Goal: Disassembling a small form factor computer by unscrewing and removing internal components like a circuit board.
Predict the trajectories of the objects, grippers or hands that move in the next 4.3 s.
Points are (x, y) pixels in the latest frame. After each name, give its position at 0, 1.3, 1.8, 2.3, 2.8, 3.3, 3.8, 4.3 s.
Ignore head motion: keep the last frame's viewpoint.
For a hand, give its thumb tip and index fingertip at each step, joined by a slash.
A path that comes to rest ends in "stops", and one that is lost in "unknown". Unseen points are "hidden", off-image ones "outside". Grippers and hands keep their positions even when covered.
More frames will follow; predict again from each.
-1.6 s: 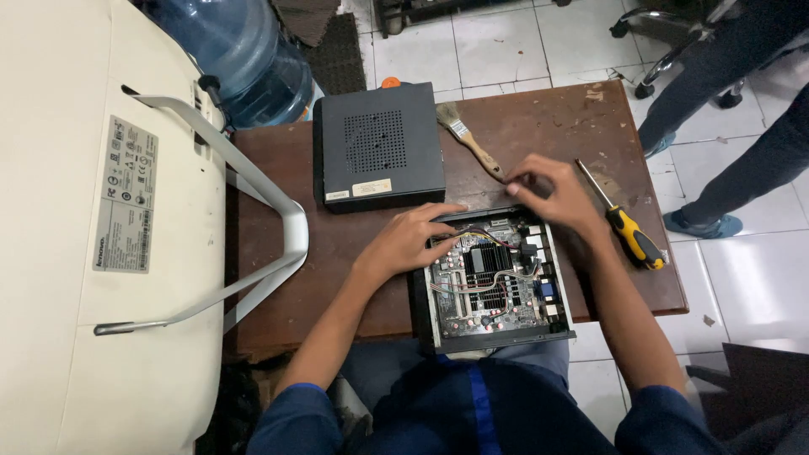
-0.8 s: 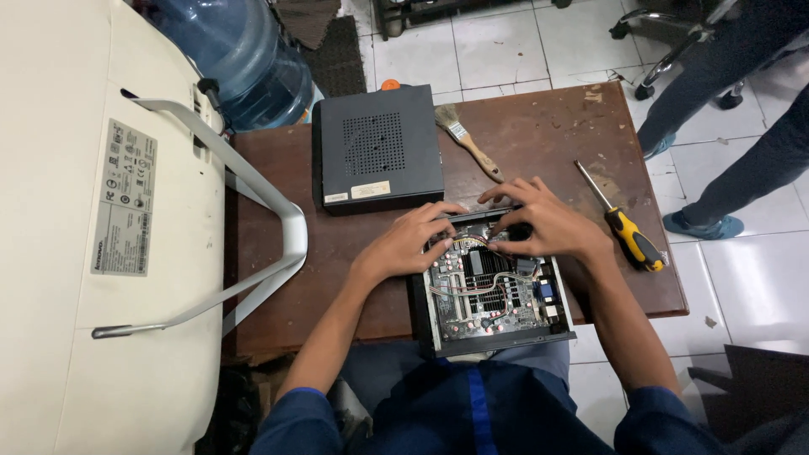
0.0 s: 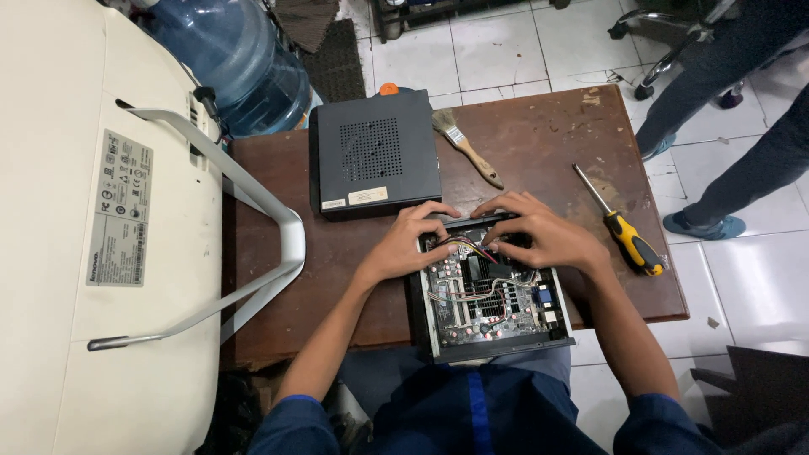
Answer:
yellow, red and black power cable: (466, 243) (417, 221) (425, 223) (455, 237) (444, 242) hidden hidden hidden
left hand: (454, 248)/(439, 249) (376, 196)/(401, 220) (420, 213)/(441, 217) (441, 210)/(449, 213) (441, 208)/(455, 214) (438, 205)/(455, 209) stops
right hand: (489, 246)/(487, 249) (484, 236)/(489, 236) (476, 251)/(486, 250) (474, 267)/(488, 265) (463, 260)/(469, 258) (432, 244)/(429, 239) stops

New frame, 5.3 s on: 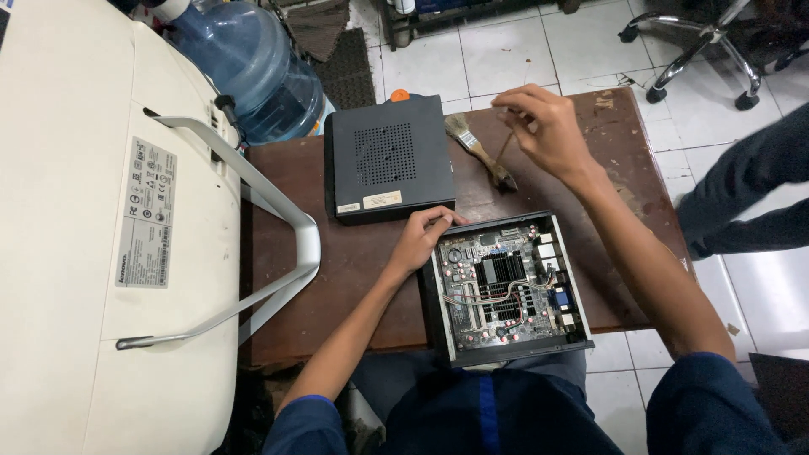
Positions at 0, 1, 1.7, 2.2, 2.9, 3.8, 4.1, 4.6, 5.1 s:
yellow and black screwdriver: (635, 228) (635, 228) (635, 228) (635, 228) (635, 228) (672, 250) (587, 287) (529, 256) (519, 245)
left hand: (453, 215)/(468, 223) (454, 215)/(465, 220) (456, 217)/(466, 220) (447, 239)/(454, 224) (441, 247)/(451, 224) (443, 238)/(468, 218) (449, 229)/(465, 218) (439, 213)/(467, 217) (441, 211)/(466, 216)
right hand: (501, 116)/(493, 106) (502, 205)/(495, 198) (499, 230)/(495, 224) (499, 229)/(498, 227) (498, 236)/(504, 220) (672, 270)/(681, 248) (600, 312)/(597, 275) (547, 269)/(542, 252) (532, 257)/(528, 240)

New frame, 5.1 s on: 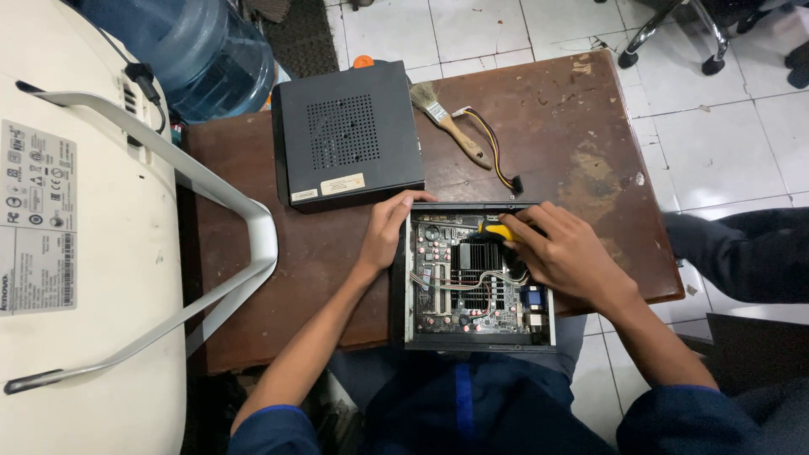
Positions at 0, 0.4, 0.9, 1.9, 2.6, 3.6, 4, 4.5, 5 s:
right hand: (508, 241)/(504, 222) (507, 242)/(502, 223) (506, 240)/(502, 223) (509, 241)/(504, 225) (509, 247)/(501, 226) (524, 237)/(500, 219) (516, 236)/(497, 226) stops

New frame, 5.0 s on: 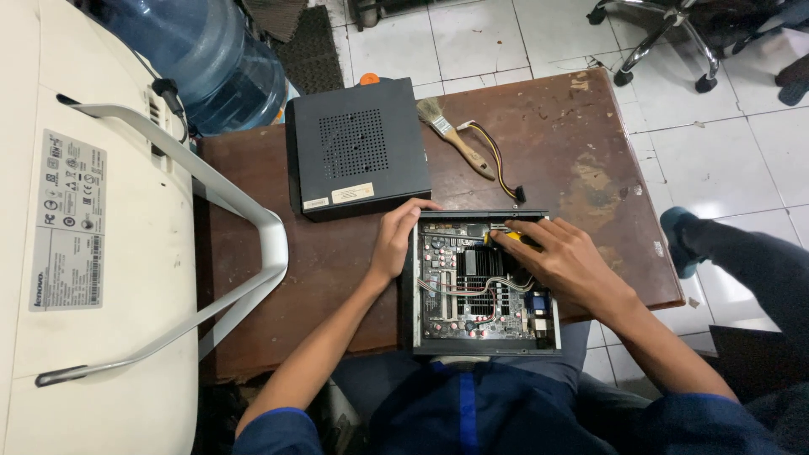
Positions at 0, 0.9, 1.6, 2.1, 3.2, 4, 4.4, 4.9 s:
right hand: (515, 246)/(500, 237) (507, 251)/(495, 240) (518, 251)/(500, 244) (512, 254)/(502, 239) (537, 245)/(501, 238) (527, 241)/(499, 236) (522, 240)/(501, 239) (519, 242)/(503, 240)

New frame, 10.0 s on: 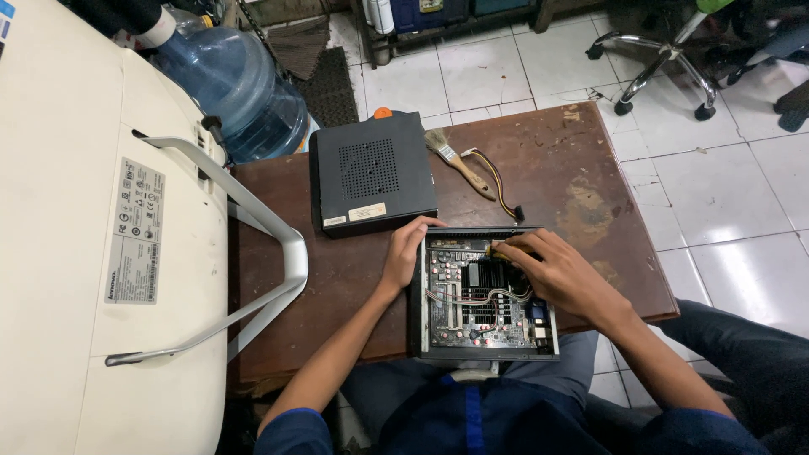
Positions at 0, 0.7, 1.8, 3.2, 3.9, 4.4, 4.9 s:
right hand: (517, 260)/(499, 251) (521, 256)/(495, 251) (507, 273)/(490, 254) (521, 258)/(494, 250) (517, 259)/(493, 249) (518, 258)/(492, 249) (507, 273)/(488, 250)

